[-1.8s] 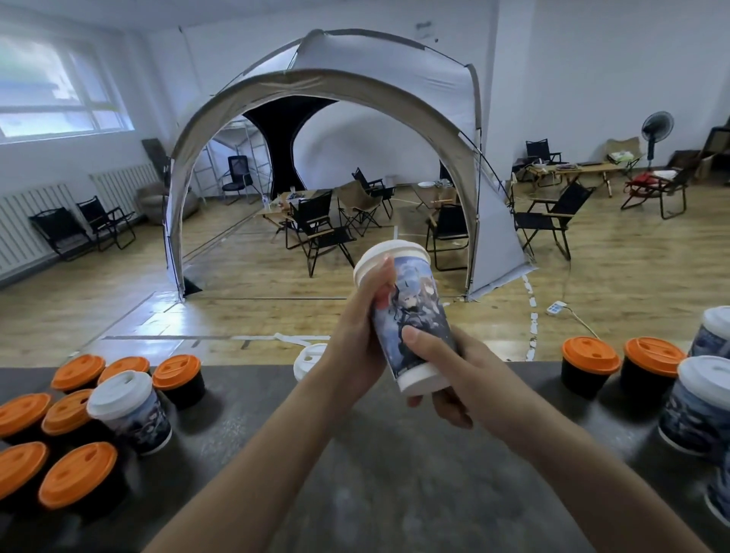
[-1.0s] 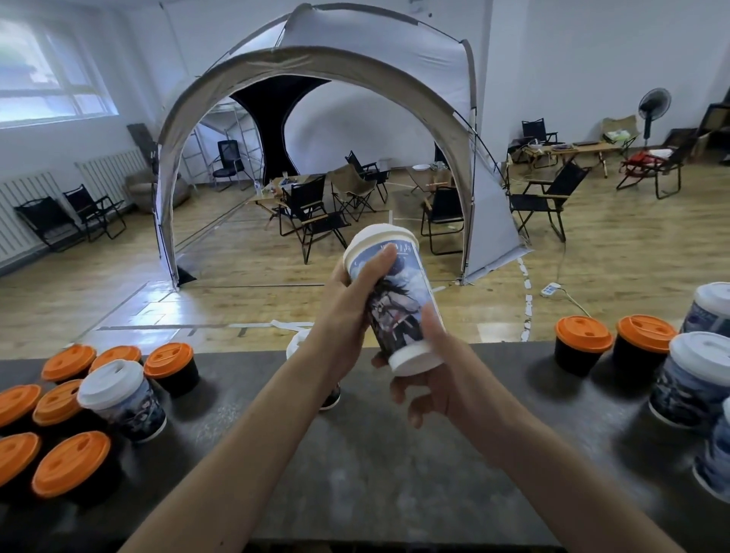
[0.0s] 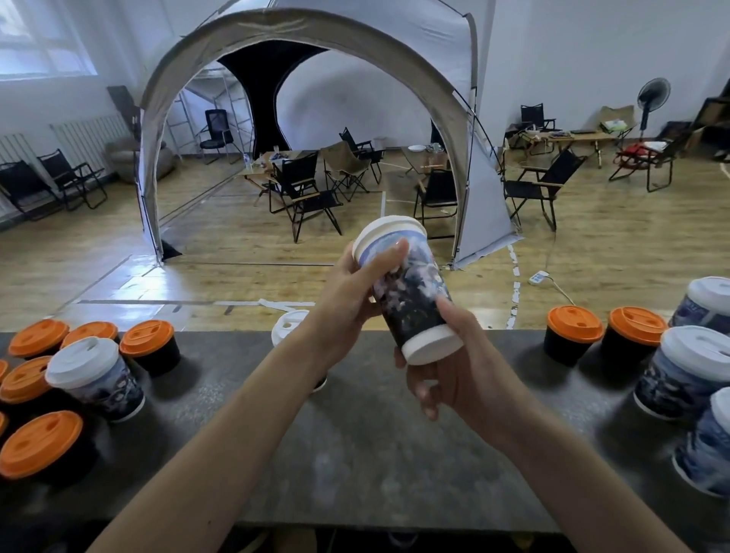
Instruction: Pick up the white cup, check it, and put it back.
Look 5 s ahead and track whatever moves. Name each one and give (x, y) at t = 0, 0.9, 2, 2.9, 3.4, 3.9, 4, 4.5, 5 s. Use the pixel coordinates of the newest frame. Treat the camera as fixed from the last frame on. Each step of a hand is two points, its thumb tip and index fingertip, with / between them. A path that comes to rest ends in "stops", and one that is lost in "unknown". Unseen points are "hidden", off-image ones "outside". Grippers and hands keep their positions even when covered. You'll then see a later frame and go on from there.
white-lidded illustrated paper cup: (406, 290) (406, 303) (440, 328) (332, 331) (171, 358) (193, 324) (192, 325) (198, 331) (198, 331)
white-lidded illustrated paper cup: (297, 345) (297, 345) (297, 345) (294, 345) (293, 344) (331, 360) (335, 363) (416, 387) (417, 388)
left hand: (405, 252)/(397, 249) (402, 253)/(418, 280) (410, 309)/(429, 320) (345, 320)/(318, 289) (206, 353)/(146, 338) (221, 322)/(166, 310) (222, 324)/(166, 314) (315, 366)/(324, 355) (390, 354)/(414, 353)
right hand: (434, 290)/(392, 329) (428, 292)/(384, 335) (422, 327)/(473, 308) (327, 397)/(359, 324) (276, 383)/(302, 327) (323, 403)/(330, 352) (327, 404)/(335, 351) (401, 426)/(401, 396) (399, 426)/(417, 376)

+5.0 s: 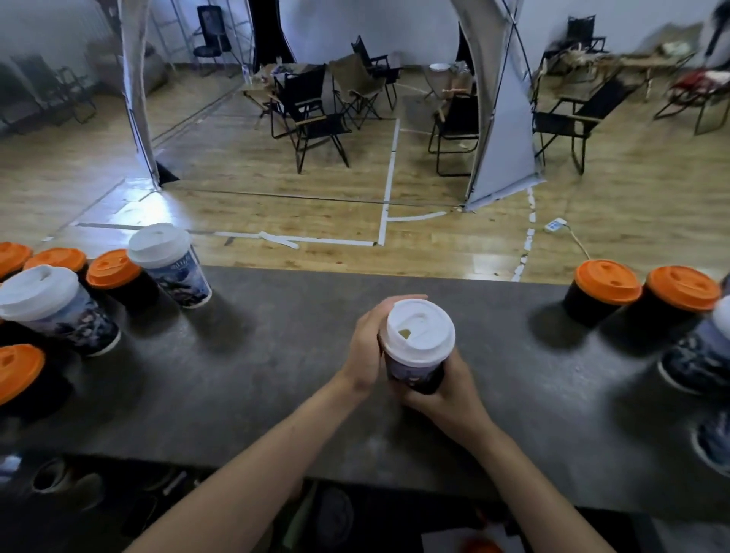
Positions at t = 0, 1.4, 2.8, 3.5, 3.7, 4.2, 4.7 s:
left hand: (388, 305)/(417, 305) (397, 292)/(425, 317) (390, 300)/(417, 318) (404, 296)/(428, 319) (385, 299)/(418, 318) (399, 296)/(425, 312) (391, 299)/(425, 323)

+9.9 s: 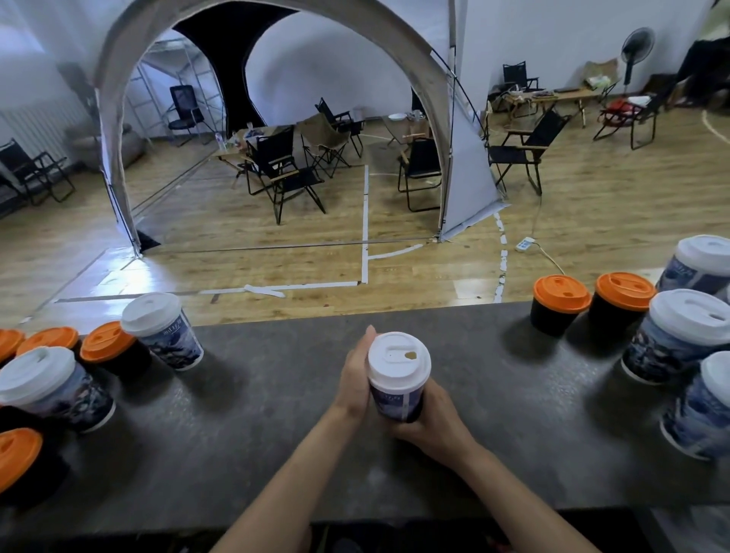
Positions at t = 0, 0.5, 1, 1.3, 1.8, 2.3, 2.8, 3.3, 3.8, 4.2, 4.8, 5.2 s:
white-lidded illustrated paper cup: (398, 376) (398, 378) (398, 372) (397, 375) (399, 373) (401, 376) (404, 374) (413, 370) (397, 364) (382, 328) (387, 239) (377, 228)
left hand: (369, 330)/(399, 344) (367, 337)/(400, 349) (361, 340)/(395, 345) (363, 336)/(393, 347) (364, 340)/(397, 349) (374, 334)/(404, 350) (375, 333)/(405, 345) (381, 340)/(410, 346) (365, 326)/(386, 333) (385, 292)/(391, 282) (396, 205)/(389, 196) (374, 177)/(378, 180)
right hand: (381, 418)/(392, 362) (381, 419)/(392, 368) (378, 415)/(396, 357) (379, 419)/(393, 362) (379, 416)/(396, 358) (385, 416)/(395, 364) (388, 417)/(395, 372) (388, 413)/(403, 365) (384, 407)/(401, 363) (376, 348)/(368, 361) (365, 284)/(414, 257) (374, 249)/(390, 251)

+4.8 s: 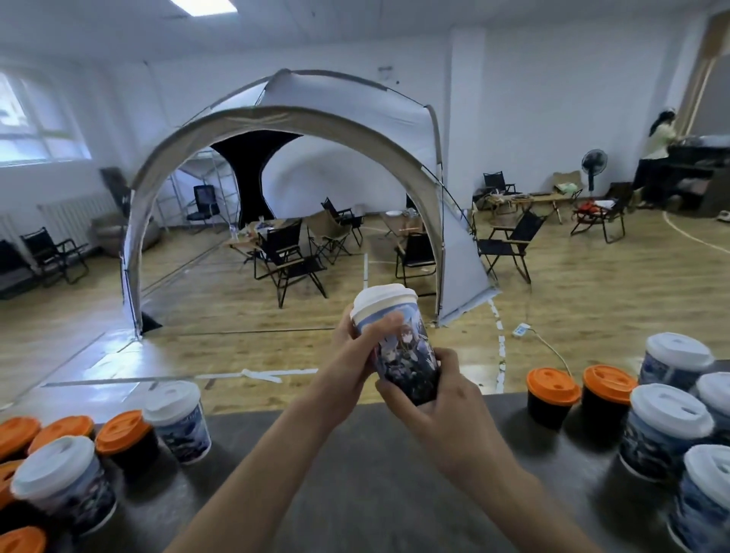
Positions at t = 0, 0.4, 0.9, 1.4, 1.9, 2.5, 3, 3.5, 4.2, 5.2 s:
white-lidded illustrated paper cup: (397, 344) (390, 337) (390, 356) (390, 354) (399, 361) (405, 359) (398, 361) (393, 358) (401, 357) (396, 375)
left hand: (404, 319)/(396, 308) (388, 301)/(388, 295) (380, 318)/(398, 322) (377, 329)/(391, 322) (400, 328)/(386, 315) (382, 326)/(404, 329) (391, 324)/(391, 317) (402, 316)/(372, 318) (406, 325)/(395, 332) (382, 339)/(415, 356)
right hand: (381, 383)/(418, 360) (391, 358)/(399, 355) (406, 353)/(358, 389) (420, 354)/(361, 400) (407, 368)/(395, 397) (441, 363)/(380, 401) (435, 370)/(380, 407) (408, 375)/(383, 394) (394, 417)/(437, 373) (391, 431)/(411, 368)

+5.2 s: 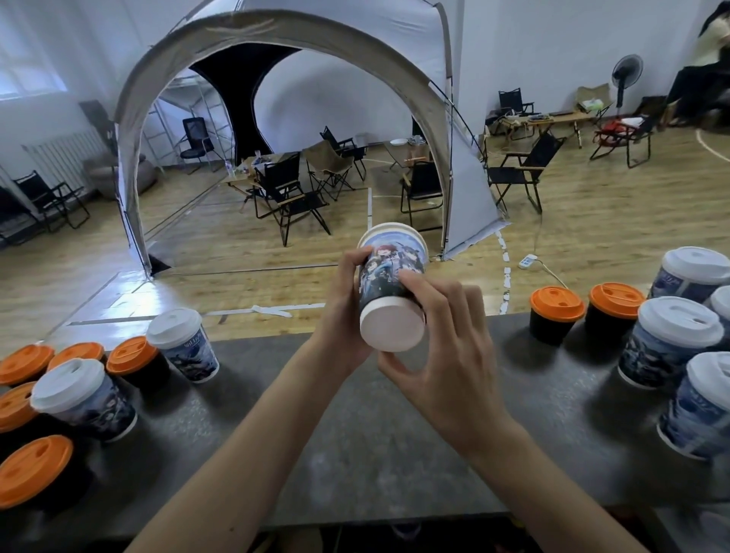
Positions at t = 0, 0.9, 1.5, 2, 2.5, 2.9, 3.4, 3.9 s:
white-lidded illustrated paper cup: (391, 286) (338, 333) (155, 391) (155, 398) stops
white-lidded illustrated paper cup: (666, 343) (666, 343) (666, 343) (666, 343) (666, 343) (666, 343) (681, 340) (340, 367)
white-lidded illustrated paper cup: (698, 406) (698, 406) (698, 406) (698, 406) (698, 406) (698, 406) (713, 405) (430, 382)
left hand: (376, 249)/(413, 268) (319, 305)/(331, 304) (174, 428)/(143, 409) (178, 454)/(165, 439) (436, 372)/(424, 345) (659, 358)/(647, 301) (694, 361)/(689, 327) (356, 368)/(337, 347)
right hand: (385, 340)/(405, 274) (339, 384)/(366, 325) (153, 434)/(164, 392) (204, 420)/(219, 377) (475, 351)/(483, 329) outside (694, 397)/outside (416, 401)/(442, 336)

